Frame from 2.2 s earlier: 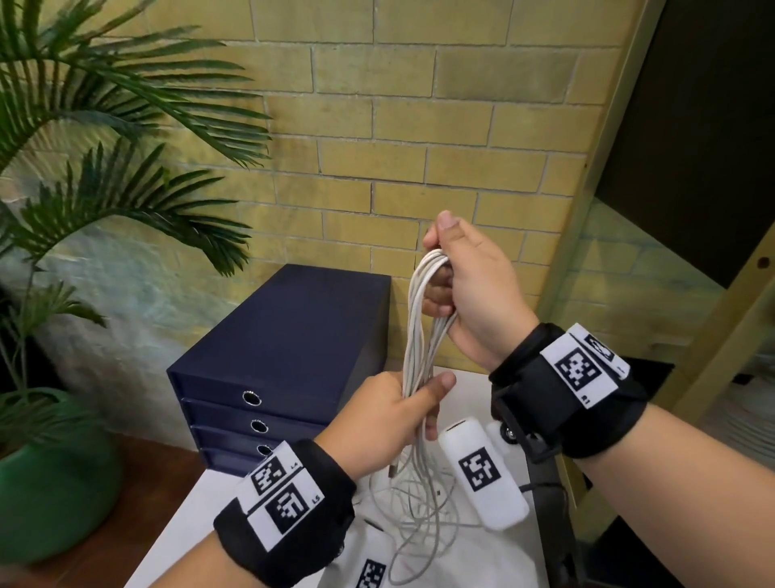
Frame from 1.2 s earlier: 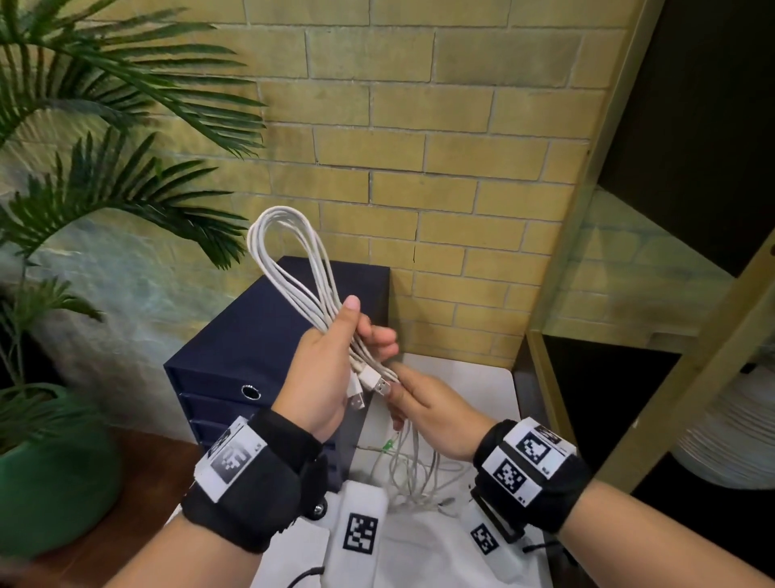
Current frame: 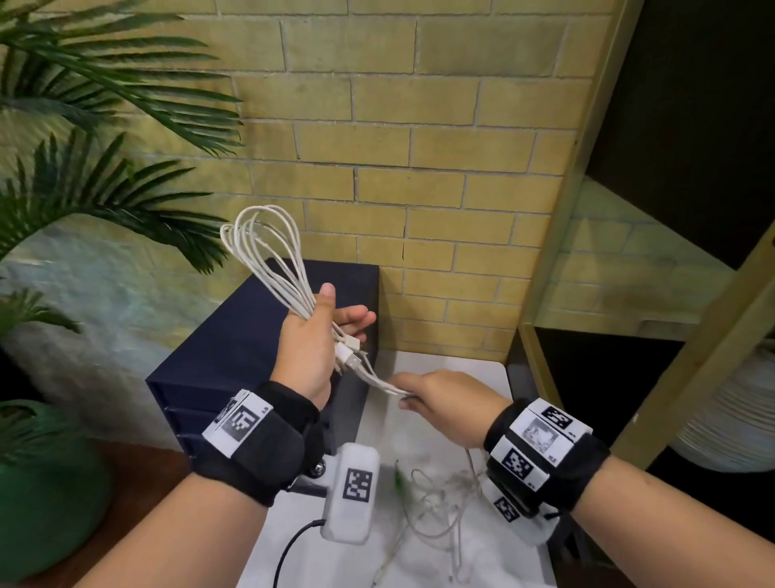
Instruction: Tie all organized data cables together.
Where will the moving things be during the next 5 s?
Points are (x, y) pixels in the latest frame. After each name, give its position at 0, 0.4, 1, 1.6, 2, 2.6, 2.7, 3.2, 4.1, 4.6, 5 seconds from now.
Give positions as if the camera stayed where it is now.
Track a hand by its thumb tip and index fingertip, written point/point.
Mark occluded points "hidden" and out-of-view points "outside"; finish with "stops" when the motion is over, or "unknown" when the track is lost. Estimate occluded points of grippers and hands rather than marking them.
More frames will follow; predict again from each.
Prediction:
bundle of white data cables: (310, 308) (300, 302) (276, 311) (330, 319) (377, 338) (390, 357) (386, 363) (398, 383) (425, 369) (428, 371) (417, 374)
left hand: (327, 285)/(351, 302) (314, 276)/(336, 288) (283, 280)/(303, 287) (348, 308)/(357, 322) (395, 339)/(414, 360) (412, 387)/(408, 394) (400, 382)/(401, 396) (415, 407)/(399, 419) (456, 403)/(429, 397) (441, 404)/(430, 427) (450, 401)/(432, 415)
right hand: (398, 399)/(391, 391) (395, 386)/(388, 377) (422, 389)/(386, 355) (384, 393)/(368, 393) (377, 370)/(393, 348) (394, 367)/(414, 347) (402, 367)/(413, 350) (393, 331)/(418, 338) (457, 261)/(431, 275) (474, 261)/(432, 290) (423, 304)/(431, 280)

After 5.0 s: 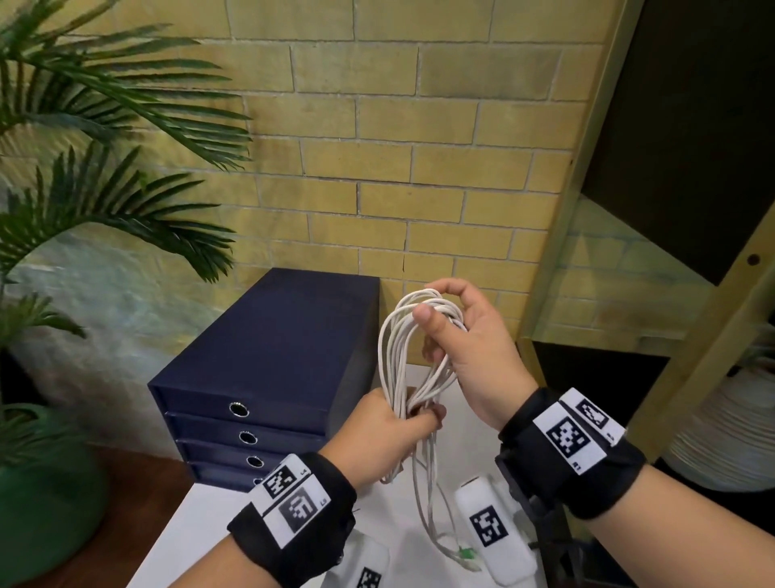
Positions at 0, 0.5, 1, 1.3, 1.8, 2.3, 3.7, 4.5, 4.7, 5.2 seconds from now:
bundle of white data cables: (409, 382) (402, 365) (402, 373) (405, 380) (416, 391) (414, 408) (360, 342) (324, 333) (320, 333) (284, 320)
left hand: (441, 410)/(424, 424) (426, 373)/(423, 409) (436, 388)/(425, 420) (446, 390)/(439, 422) (457, 417)/(439, 445) (456, 435)/(436, 460) (397, 344)/(416, 359) (358, 330)/(374, 342) (354, 328)/(372, 338) (317, 314)/(330, 333)
right hand: (415, 314)/(424, 291) (401, 310)/(413, 271) (419, 298)/(401, 296) (400, 301)/(402, 289) (378, 317)/(378, 303) (379, 323)/(378, 322) (386, 453)/(377, 423) (418, 366)/(415, 375) (406, 372)/(412, 386) (377, 451)/(365, 423)

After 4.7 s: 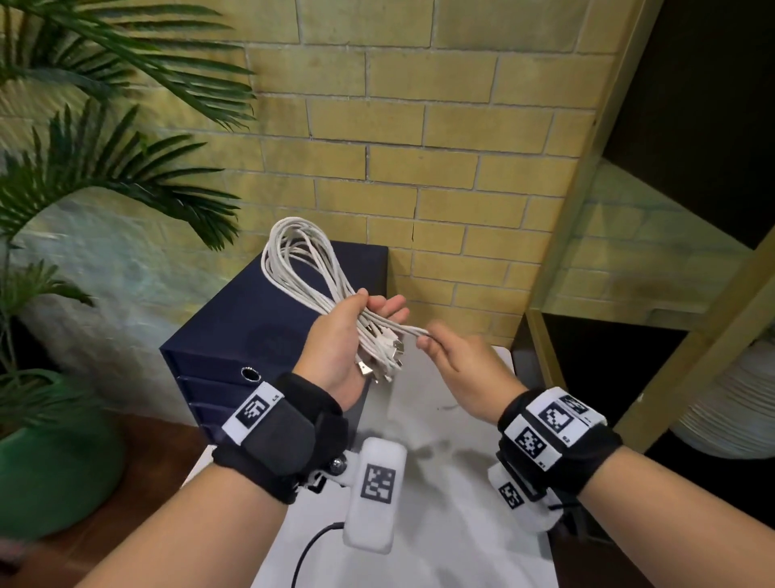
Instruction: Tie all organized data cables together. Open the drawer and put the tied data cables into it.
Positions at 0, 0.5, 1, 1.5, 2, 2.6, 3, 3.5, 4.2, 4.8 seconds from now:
bundle of white data cables: (333, 297) (297, 283) (388, 319) (400, 356) (392, 371) (406, 392) (415, 375) (438, 312) (359, 348) (213, 395)
left hand: (368, 293)/(386, 303) (329, 279)/(343, 298) (406, 336)/(416, 347) (451, 399)/(426, 398) (414, 384)/(397, 420) (438, 420)/(412, 433) (433, 411)/(433, 406) (407, 340)/(375, 310) (376, 326)/(376, 331) (236, 358)/(231, 365)
right hand: (420, 338)/(425, 352) (390, 414)/(378, 388) (389, 385)/(400, 365) (400, 379)/(421, 350) (430, 323)/(431, 314) (428, 369)/(399, 351) (441, 359)/(431, 340) (459, 338)/(465, 335) (400, 388)/(399, 365) (269, 482)/(278, 410)

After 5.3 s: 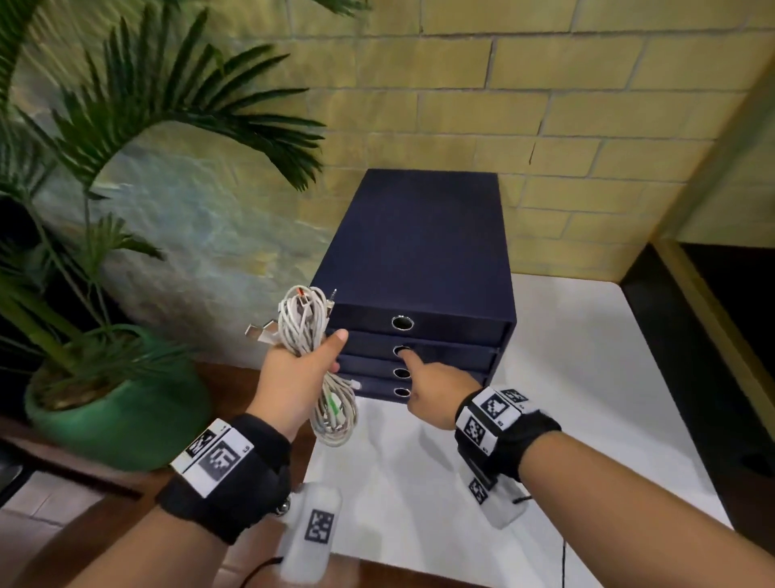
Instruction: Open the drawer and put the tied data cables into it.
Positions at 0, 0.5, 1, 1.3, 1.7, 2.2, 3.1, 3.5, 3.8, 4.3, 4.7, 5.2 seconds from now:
bundle of white data cables: (317, 364) (311, 362) (340, 334) (361, 324) (379, 339) (396, 347) (405, 374) (393, 390) (392, 389) (388, 379) (383, 380) (380, 379)
navy drawer with metal ring pull: (403, 352) (397, 373) (397, 450) (395, 450) (395, 450) (395, 450) (393, 449) (396, 447) stops
left hand: (342, 330)/(334, 349) (339, 327)/(326, 350) (357, 280)/(333, 323) (371, 273)/(372, 310) (377, 289)/(388, 319) (395, 296)/(418, 329) (353, 439)/(344, 370) (349, 436)/(329, 355) (349, 436)/(331, 355) (347, 436)/(330, 353) (350, 436)/(330, 353) (358, 425)/(365, 394)
right hand: (412, 391)/(396, 342) (412, 416)/(389, 366) (418, 425)/(407, 432) (356, 409)/(382, 315) (396, 404)/(401, 357) (386, 390)/(392, 363) (411, 396)/(430, 376) (402, 418)/(400, 360) (419, 403)/(416, 378) (412, 371)/(411, 373) (404, 398)/(409, 421) (386, 392)/(393, 386)

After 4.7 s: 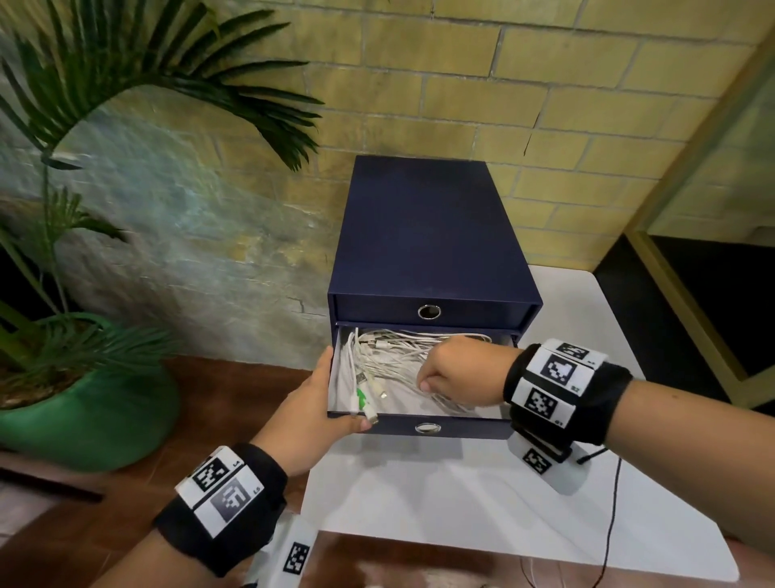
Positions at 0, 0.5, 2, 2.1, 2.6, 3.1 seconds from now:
bundle of white data cables: (406, 363) (401, 362) (393, 359) (393, 357) (417, 340) hidden
navy drawer with metal ring pull: (427, 426) (427, 427) (427, 417) (427, 415) (421, 361) (419, 336)
left hand: (375, 418)/(348, 337) (384, 407)/(387, 377) (354, 416)/(349, 346) (355, 410)/(349, 350) (353, 354)/(330, 336) (344, 322)/(328, 307)
right hand: (427, 379)/(435, 401) (409, 374)/(413, 369) (405, 381)/(424, 377) (408, 381)/(428, 378) (438, 375)/(434, 376) (435, 354)/(423, 332)

